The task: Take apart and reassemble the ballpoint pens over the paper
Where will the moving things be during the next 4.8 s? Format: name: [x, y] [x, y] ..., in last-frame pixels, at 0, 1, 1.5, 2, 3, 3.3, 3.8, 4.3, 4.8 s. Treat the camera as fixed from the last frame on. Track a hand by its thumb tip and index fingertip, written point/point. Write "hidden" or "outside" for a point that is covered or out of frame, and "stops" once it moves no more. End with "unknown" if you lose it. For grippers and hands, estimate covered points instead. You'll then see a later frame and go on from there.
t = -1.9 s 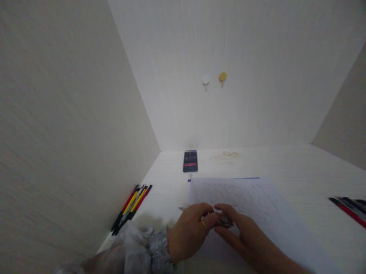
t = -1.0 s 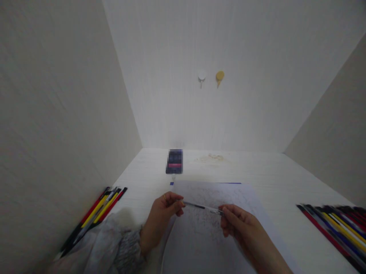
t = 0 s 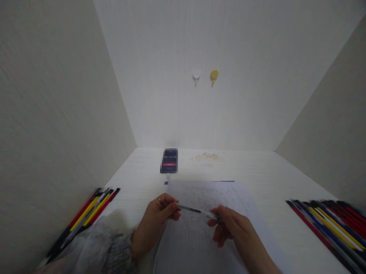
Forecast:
clear rear pen barrel with clip: [210, 215] [213, 214] [243, 207] [245, 200] [241, 213] stops
black ink refill: [192, 209] [193, 209] [191, 205] [192, 208] [199, 217] [203, 215] [205, 215] [202, 226] [199, 235]
black pen click plunger: hidden hidden [230, 208] [218, 211] stops
left hand: [178, 203]/[176, 204] [178, 202]/[176, 203] [176, 200]/[174, 201] [178, 202]/[176, 202] [178, 202]/[176, 196] [167, 192]/[168, 191] [181, 215]/[181, 204] [183, 221]/[191, 209] [185, 223]/[190, 222]
right hand: [220, 205]/[209, 214] [220, 209]/[217, 205] [241, 203]/[241, 202] [250, 201]/[248, 200] [211, 227]/[208, 231] [217, 227]/[214, 229] [218, 229]/[219, 236] [216, 238]/[219, 248] [217, 250]/[216, 259]

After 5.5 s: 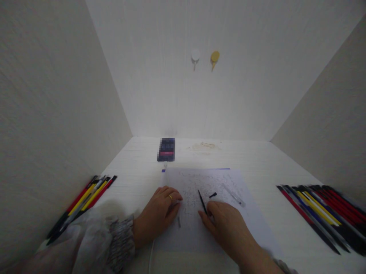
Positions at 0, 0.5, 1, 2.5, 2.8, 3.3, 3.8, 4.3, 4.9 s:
clear rear pen barrel with clip: [235, 197] [235, 197] hidden hidden hidden hidden [234, 197] [240, 204] [240, 205]
black pen click plunger: [213, 195] [213, 195] [213, 195] hidden hidden [212, 204] [222, 208] stops
left hand: [178, 204]/[184, 202] [175, 204]/[182, 201] [178, 204]/[182, 201] [179, 204]/[182, 202] [178, 204]/[181, 202] [178, 204]/[182, 202] [178, 203]/[183, 202] [178, 203]/[183, 202] [164, 182]/[162, 179]
right hand: [203, 212]/[207, 218] [189, 215]/[185, 219] [213, 195]/[209, 190] [198, 176]/[194, 175] [195, 177]/[192, 180] [215, 207]/[211, 203] [236, 194]/[234, 191] [243, 207]/[243, 211] [314, 215]/[315, 229]

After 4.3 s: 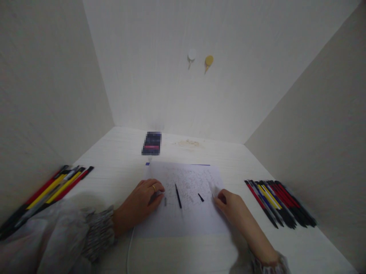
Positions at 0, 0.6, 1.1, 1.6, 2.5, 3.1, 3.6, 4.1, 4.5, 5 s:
black ink refill: [179, 197] [179, 197] [179, 197] [179, 197] [170, 190] [168, 194] [169, 182] [171, 181] [166, 193] [166, 193]
small metal pen spring: [165, 202] [165, 202] [165, 202] [165, 202] [165, 202] [164, 195] [164, 190] [157, 176] [159, 181] [160, 186]
left hand: [162, 194]/[166, 193] [149, 174]/[148, 171] [152, 174]/[148, 171] [167, 202]/[166, 192] [151, 181]/[154, 176] [155, 183]/[157, 178] [163, 193]/[165, 187] [156, 176]/[155, 179] [157, 176]/[156, 178] [160, 181]/[159, 180]
right hand: [218, 197]/[217, 200] [266, 200]/[266, 210] [277, 215]/[273, 219] [206, 204]/[204, 207] [174, 197]/[173, 198] [170, 200]/[169, 201] [165, 190]/[168, 199] [170, 191]/[170, 203] [169, 202]/[173, 216] [168, 203]/[169, 213]

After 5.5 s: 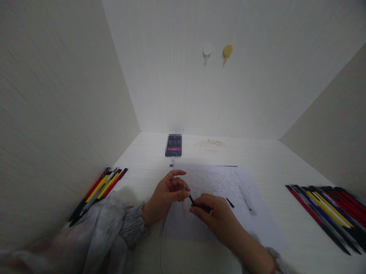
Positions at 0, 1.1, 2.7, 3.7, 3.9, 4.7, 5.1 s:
clear front pen barrel: [184, 205] [178, 175] [178, 191] [175, 190] [176, 192] [173, 189] [172, 187]
black pen click plunger: [230, 202] [230, 202] [230, 202] [221, 194] [206, 200] [189, 197] [189, 199]
left hand: [189, 194]/[185, 174] [179, 174]/[180, 174] [194, 216]/[200, 214] [195, 205]/[193, 203] [196, 209]/[196, 202] [194, 200]/[187, 198] [194, 205]/[186, 198]
right hand: [193, 209]/[195, 214] [197, 203]/[200, 212] [198, 220]/[199, 199] [224, 200]/[224, 202] [207, 200]/[208, 202] [223, 201]/[224, 198] [224, 205]/[221, 204]

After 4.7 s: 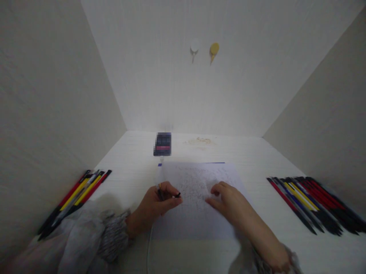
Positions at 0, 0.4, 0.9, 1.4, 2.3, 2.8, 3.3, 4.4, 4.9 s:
clear rear pen barrel with clip: [233, 195] [233, 195] [233, 195] [233, 195] [233, 195] [233, 192] [232, 190] [203, 202] [190, 205]
black pen click plunger: [178, 196] [177, 198] [179, 200] [180, 200] [183, 203] [183, 198] [182, 195] [183, 197] hidden
left hand: [182, 199]/[176, 197] [182, 203]/[174, 198] [183, 206]/[176, 199] [183, 206]/[176, 200] [183, 207]/[181, 202] [182, 201]/[178, 197] [181, 199]/[177, 196] [182, 201]/[179, 198] [183, 209]/[181, 191]
right hand: [211, 197]/[212, 194] [212, 201]/[209, 200] [196, 200]/[193, 203] [192, 204]/[190, 207] [192, 206]/[189, 208] [200, 196]/[200, 184] [234, 193]/[235, 194] [204, 206]/[197, 205] [193, 209]/[189, 208]

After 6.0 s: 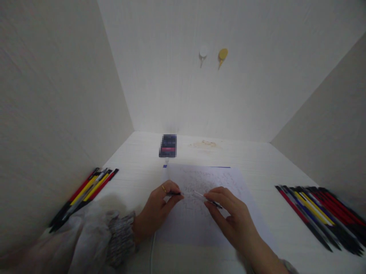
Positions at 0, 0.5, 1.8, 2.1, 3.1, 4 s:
clear front pen barrel: [174, 194] [176, 197] [178, 200] [178, 199] [179, 201] [189, 186]
clear rear pen barrel with clip: [205, 199] [197, 199] [201, 206] [200, 203] [198, 206] [211, 197]
black ink refill: [178, 195] [179, 197] [184, 201] [183, 201] [184, 202] [193, 188]
black pen click plunger: [218, 205] hidden [209, 209] [208, 205] hidden [223, 203]
left hand: [181, 195]/[179, 196] [182, 198]/[181, 198] [180, 203]/[182, 192] [180, 203]/[181, 191] [180, 203]/[181, 192] [180, 191]/[173, 174]
right hand: [211, 206]/[204, 199] [208, 206]/[201, 200] [205, 212]/[198, 204] [202, 213]/[199, 197] [203, 210]/[200, 205] [214, 203]/[208, 199]

